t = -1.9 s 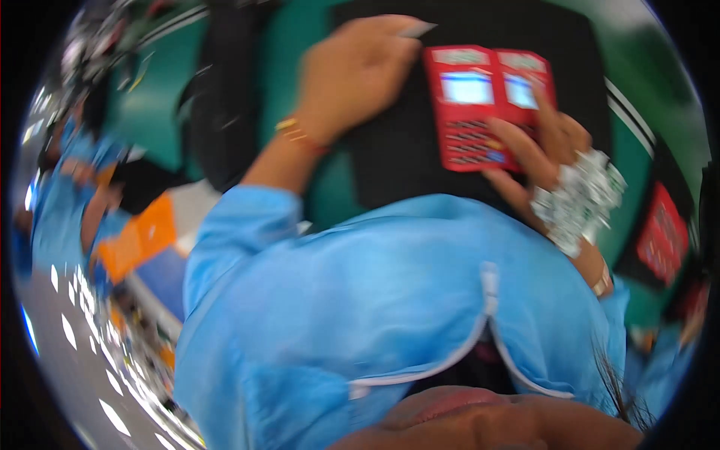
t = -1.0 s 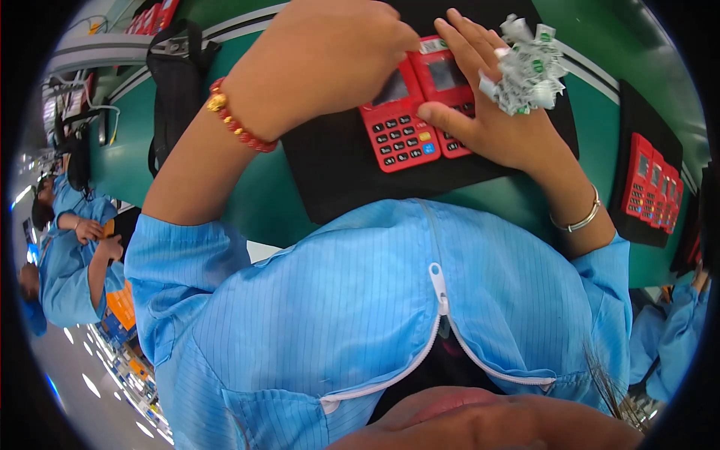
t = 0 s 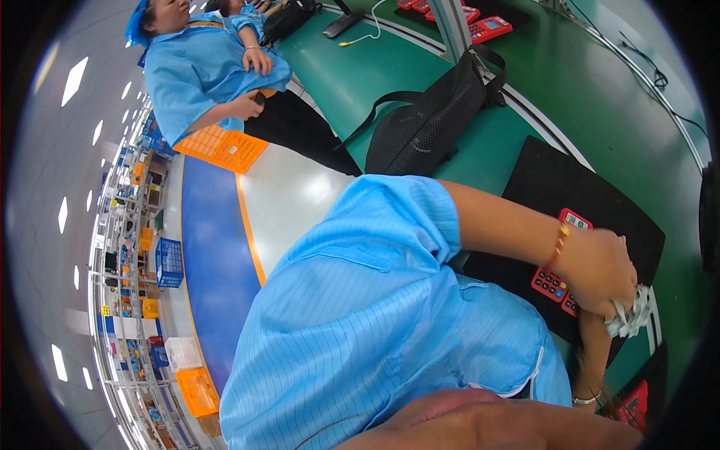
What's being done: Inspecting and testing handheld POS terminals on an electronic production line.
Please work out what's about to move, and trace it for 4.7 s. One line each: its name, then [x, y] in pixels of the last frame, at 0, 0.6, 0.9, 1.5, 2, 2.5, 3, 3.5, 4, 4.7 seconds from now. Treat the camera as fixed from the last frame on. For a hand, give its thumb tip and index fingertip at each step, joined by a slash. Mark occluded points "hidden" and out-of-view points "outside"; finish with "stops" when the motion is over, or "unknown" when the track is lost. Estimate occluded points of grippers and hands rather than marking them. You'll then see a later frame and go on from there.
white-tipped tweezers with yellow grip: [620, 310] hidden hidden hidden [554, 243] [560, 246] [566, 164] [619, 188] [625, 215] [604, 214]
red POS terminal: [557, 268] [559, 236] [557, 238] [525, 271] [570, 247] [583, 258] [642, 234] [646, 233] [653, 233] [638, 228]
red POS terminal: [571, 301] [605, 233] [605, 233] [603, 249] [601, 261] [610, 273] [652, 276] [661, 277] [666, 280] [648, 268]
clump of peeled stickers: [632, 315] [609, 274] [610, 272] [608, 292] [667, 334] [653, 303] [659, 340] [667, 341] [670, 345] [658, 336]
QR code sticker: [576, 220] [575, 199] [579, 204] hidden hidden hidden hidden hidden hidden hidden
left hand: [609, 307]/[616, 296] [548, 180]/[558, 184] [555, 192]/[576, 195] [601, 256]/[615, 248] [532, 259]/[542, 234] [544, 260]/[554, 236] [561, 178]/[560, 170] [613, 195]/[615, 188] [614, 220]/[621, 217] [597, 218]/[600, 213]
right hand: [588, 274]/[608, 249] [534, 272]/[564, 215] [529, 276]/[562, 217] [538, 278]/[572, 219] [637, 294]/[659, 278] [618, 266]/[622, 252] [659, 283]/[656, 275] [668, 288]/[666, 279] [673, 290]/[672, 283] [659, 275]/[654, 271]

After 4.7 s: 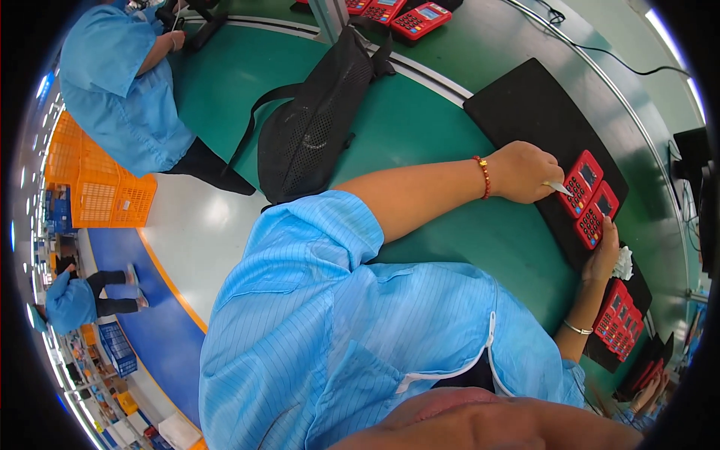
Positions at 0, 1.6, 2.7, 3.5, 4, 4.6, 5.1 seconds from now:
white-tipped tweezers with yellow grip: [557, 187] [495, 249] [490, 267] [497, 286] [494, 283] [490, 280] [490, 277]
red POS terminal: [581, 183] [584, 272] stops
red POS terminal: [597, 214] [586, 291] [598, 279] stops
red POS terminal: [421, 20] [421, 20] [560, 266] stops
red POS terminal: [357, 4] [503, 226] [509, 242] [500, 256] stops
clump of peeled stickers: [622, 263] [627, 311] [589, 331] [587, 316] [583, 318] [578, 320] [560, 348]
left hand: [551, 192]/[552, 186] [488, 275]/[519, 209] [474, 281]/[527, 220] [489, 288]/[493, 278] unknown
right hand: [609, 218]/[602, 214] [593, 292]/[607, 273] [538, 297]/[580, 265] [527, 298]/[544, 267] [526, 299]/[544, 267] [525, 301]/[544, 268] [514, 313]/[533, 286]

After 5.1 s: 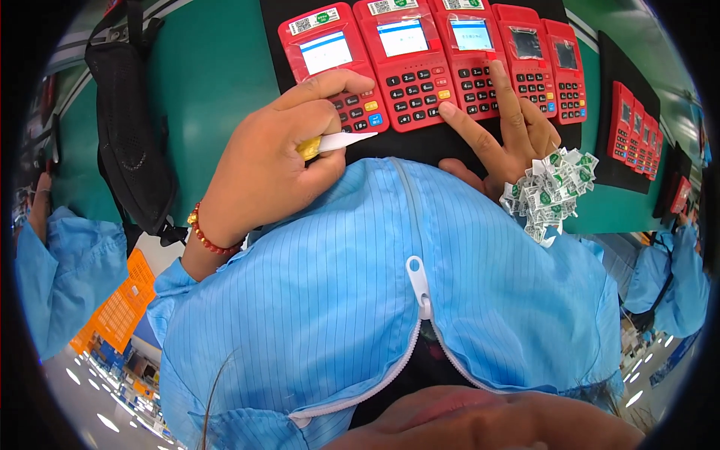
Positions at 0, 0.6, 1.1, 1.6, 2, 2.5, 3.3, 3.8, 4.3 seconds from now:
white-tipped tweezers with yellow grip: [333, 142] [248, 86] [373, 45] [474, 37] [454, 15] [415, 13] [339, 20] [375, 10] [403, 6]
red POS terminal: [474, 54] [474, 54] [459, 51] [474, 67] [481, 58] [487, 65] [458, 32] stops
red POS terminal: [406, 61] [406, 61] [406, 61] [406, 61] [406, 61] [406, 61] [406, 61] [389, 60] [410, 70]
clump of peeled stickers: [549, 193] [533, 172] [567, 71] [564, 75] [568, 87] [572, 90] [553, 93] [506, 69] [506, 58]
QR code sticker: [464, 3] [464, 3] [464, 3] [477, 2] [482, 7] hidden hidden hidden hidden
QR code sticker: [393, 4] hidden hidden hidden hidden hidden [381, 7] [377, 7] hidden
left hand: [335, 149]/[324, 144] [286, 92]/[276, 86] [397, 8]/outside [467, 28]/[469, 14] [430, 8]/outside outside [335, 20]/[357, 4] [313, 41]/[318, 26] [393, 19]/[392, 6]
right hand: [445, 159]/[440, 107] [400, 150]/[408, 142] [450, 115]/[448, 37] [457, 124]/[454, 38] [461, 130]/[457, 44] [457, 131]/[451, 46] [429, 139]/[411, 40] [403, 141]/[375, 46] [417, 127]/[388, 38]

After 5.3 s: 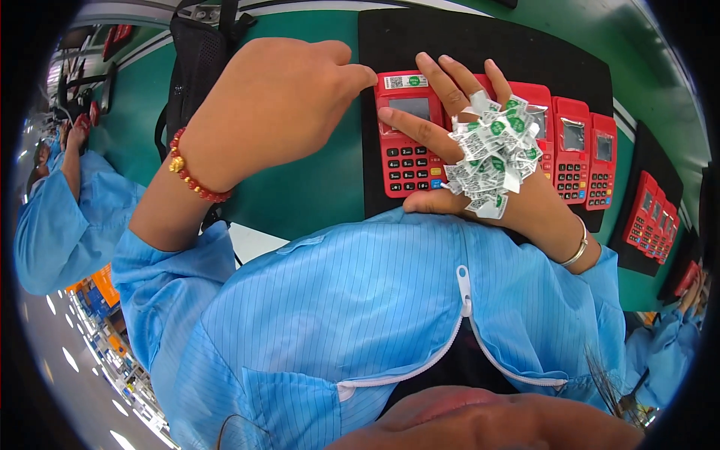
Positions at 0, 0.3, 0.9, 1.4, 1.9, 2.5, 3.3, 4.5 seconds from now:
white-tipped tweezers with yellow grip: hidden hidden [393, 78] [313, 92] [302, 94] [613, 163] [574, 111] [375, 119]
red POS terminal: [571, 150] [571, 150] [571, 150] [571, 150] [562, 166] [660, 232] hidden hidden
red POS terminal: [602, 161] [602, 161] [602, 161] [602, 161] [597, 180] [665, 236] hidden hidden
red POS terminal: [531, 124] [531, 124] [531, 124] [533, 142] [534, 158] [656, 227] hidden hidden
red POS terminal: [472, 96] [472, 96] [472, 96] [472, 96] [490, 145] [640, 209] hidden hidden
red POS terminal: [411, 133] [408, 130] [412, 134] [385, 125] [395, 112] [612, 184] hidden hidden
red POS terminal: outside outside outside outside outside outside outside [404, 107]
red POS terminal: outside outside outside outside outside outside outside [468, 110]
black foam mat: [486, 118] [486, 118] [486, 118] [486, 118] [518, 137] [645, 211] [664, 230] [664, 230]
black foam mat: outside outside outside outside outside outside outside [484, 114]
clump of peeled stickers: [495, 152] [496, 150] [495, 147] [499, 137] [637, 211] [682, 276] [699, 188] [649, 175]
left hand: [341, 90]/[364, 77] [341, 87]/[370, 74] [383, 82]/[402, 58] [338, 107]/[353, 85] [326, 98]/[341, 88] [615, 182]/[606, 172] [569, 116]/[592, 98] [384, 148]/[377, 112]
right hand: [403, 213]/[389, 112] [402, 211]/[387, 113] [408, 206]/[393, 114] [451, 171]/[482, 88] [596, 178]/[612, 148] [672, 232]/[675, 224] [664, 142]/[664, 116] [593, 150]/[625, 114]

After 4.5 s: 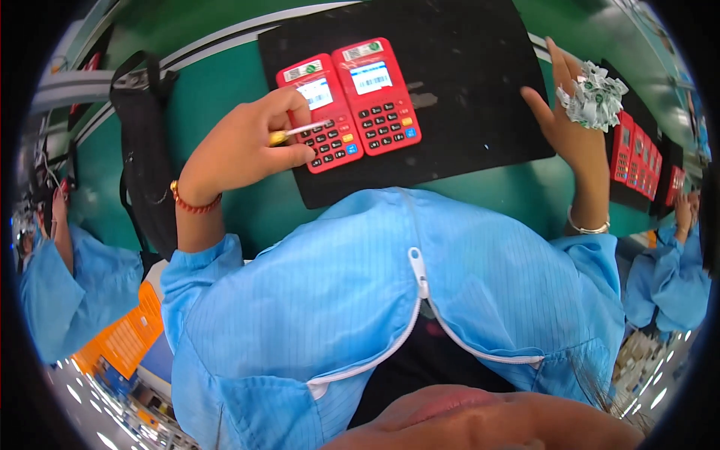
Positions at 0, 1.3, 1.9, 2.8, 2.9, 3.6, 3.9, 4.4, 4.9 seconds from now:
white-tipped tweezers with yellow grip: [295, 132] [387, 144] [423, 149] [397, 152] [394, 153] [372, 110] [378, 78] [386, 36] [360, 48]
red POS terminal: [319, 112] [367, 94] stops
red POS terminal: [377, 96] [423, 84] [423, 84] [423, 84] [423, 84] [420, 86] [419, 89] [420, 87] [415, 90]
clump of peeled stickers: [593, 97] [557, 110] [552, 110] [547, 100] [546, 102] [539, 62] [491, 58] [490, 55] [486, 64]
QR code sticker: [362, 51] [362, 51] [362, 51] [362, 51] [362, 51] [362, 51] [402, 45] [410, 43] hidden
left hand: [310, 155]/[296, 125] [362, 147]/[369, 138] [388, 155]/[388, 137] [370, 147]/[374, 138] [364, 148]/[369, 141] [378, 119]/[389, 103] [366, 55]/[379, 44] [393, 49]/[405, 27] [369, 64]/[387, 33]
right hand: [526, 93]/[547, 46] [454, 94]/[457, 95] [465, 97]/[468, 99] [451, 88]/[455, 89] [447, 90]/[451, 90] [434, 100]/[434, 33] [400, 85]/[402, 28] [396, 87]/[417, 15] [397, 93]/[396, 36]

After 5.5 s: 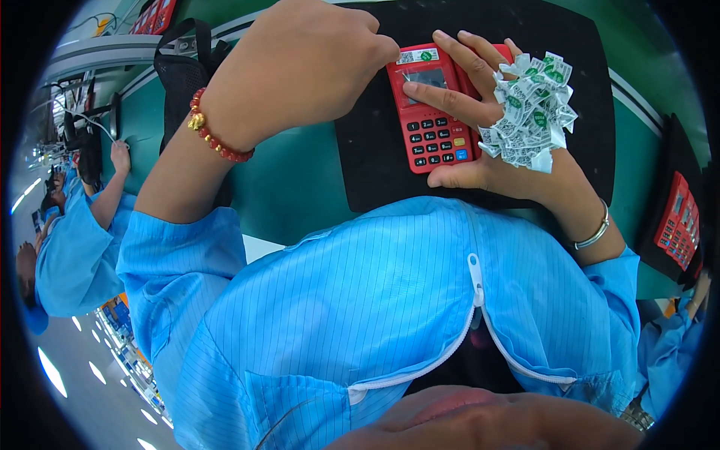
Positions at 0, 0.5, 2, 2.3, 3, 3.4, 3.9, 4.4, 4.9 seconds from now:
white-tipped tweezers with yellow grip: [409, 43] [394, 40] [430, 37] [431, 35] outside outside outside stops
red POS terminal: [430, 108] [432, 100] [549, 81] [549, 81] outside [490, 6] [498, 8] stops
red POS terminal: [491, 67] [491, 67] [592, 85] [591, 99] [537, 18] [537, 35] [546, 33] stops
black foam mat: [467, 112] [467, 112] [467, 112] [467, 112] outside outside outside stops
clump of peeled stickers: [531, 110] [529, 94] [656, 122] [656, 130] [624, 82] [616, 79] [618, 75] stops
left hand: [374, 62]/[389, 50] [406, 60]/[416, 34] [424, 50]/[425, 43] [425, 50]/[424, 40] outside outside outside stops
right hand: [435, 174]/[418, 90] [443, 171]/[421, 82] [607, 81]/[610, 62] [606, 98]/[601, 68] [568, 24]/[559, 17] [547, 29]/[558, 22] [557, 21]/[551, 10] stops

